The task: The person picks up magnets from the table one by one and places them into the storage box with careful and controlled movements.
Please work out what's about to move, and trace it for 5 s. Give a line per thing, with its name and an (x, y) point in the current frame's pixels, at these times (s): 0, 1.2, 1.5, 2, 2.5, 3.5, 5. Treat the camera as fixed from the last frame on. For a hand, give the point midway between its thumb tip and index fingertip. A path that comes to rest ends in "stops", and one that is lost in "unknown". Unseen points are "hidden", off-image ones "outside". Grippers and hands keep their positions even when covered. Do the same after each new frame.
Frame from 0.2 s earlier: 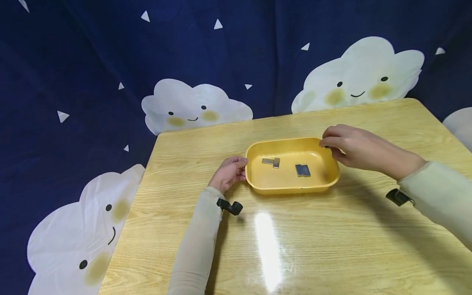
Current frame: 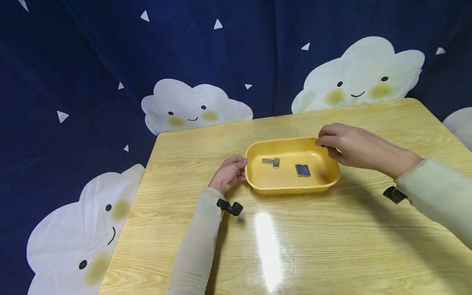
small rectangular magnet: (323, 147) (282, 148) (281, 149) (276, 146) (269, 149) (266, 160) hidden
right hand: (326, 147) (288, 147) (287, 149) (280, 146) (272, 149) (271, 162) (277, 155)

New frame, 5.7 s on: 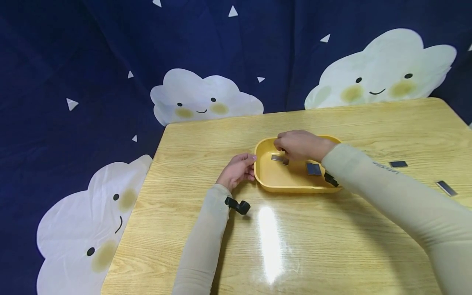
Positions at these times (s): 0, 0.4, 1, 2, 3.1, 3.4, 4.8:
stepped cluster of silver magnets: (280, 159) (280, 159) (280, 159) (293, 161) (298, 163) stops
right hand: (287, 152) (287, 152) (287, 153) (296, 159) (303, 150) (311, 143) (373, 126)

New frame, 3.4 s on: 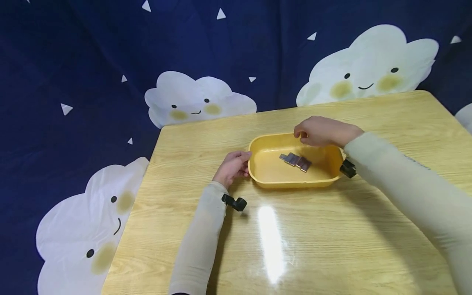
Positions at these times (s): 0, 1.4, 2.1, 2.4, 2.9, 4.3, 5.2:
small rectangular magnet: (387, 156) (387, 156) (387, 156) (387, 156) (387, 156) (382, 150) (378, 148)
right hand: (301, 139) (361, 120) (390, 134) (393, 143) (391, 152) (380, 151) (382, 149)

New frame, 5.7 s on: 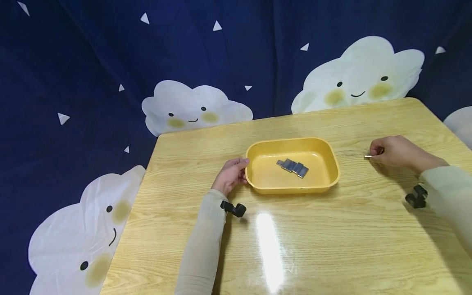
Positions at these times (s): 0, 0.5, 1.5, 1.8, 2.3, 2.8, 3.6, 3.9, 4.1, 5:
small rectangular magnet: (369, 157) (368, 155) (368, 159) (364, 157) (362, 153) (357, 150) (352, 147) (348, 144) (344, 142) (315, 138)
right hand: (372, 158) (368, 157) (368, 160) (363, 159) (361, 155) (356, 152) (350, 148) (347, 145) (342, 144) (315, 141)

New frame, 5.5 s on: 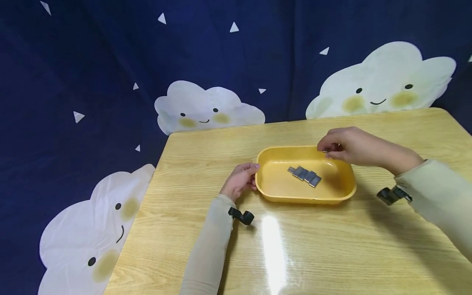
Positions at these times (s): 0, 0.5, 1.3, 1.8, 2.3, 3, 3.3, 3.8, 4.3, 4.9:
small rectangular magnet: (324, 152) (311, 159) (303, 161) (299, 163) (299, 165) (300, 170) (305, 173) stops
right hand: (324, 156) (313, 162) (306, 165) (301, 168) (303, 167) (305, 168) (309, 169) (309, 166) (308, 166) (306, 170)

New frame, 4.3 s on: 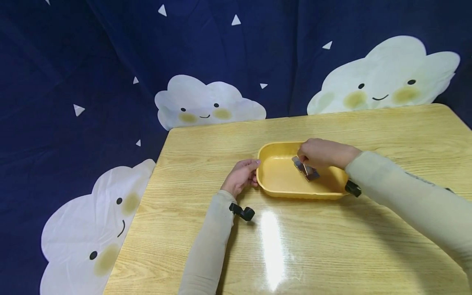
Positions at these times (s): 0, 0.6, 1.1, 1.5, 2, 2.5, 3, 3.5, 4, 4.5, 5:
right hand: (309, 162) (308, 166) (309, 165) (310, 164) (310, 153) (318, 149) (331, 144) (356, 143) (371, 154) (371, 162) (368, 163)

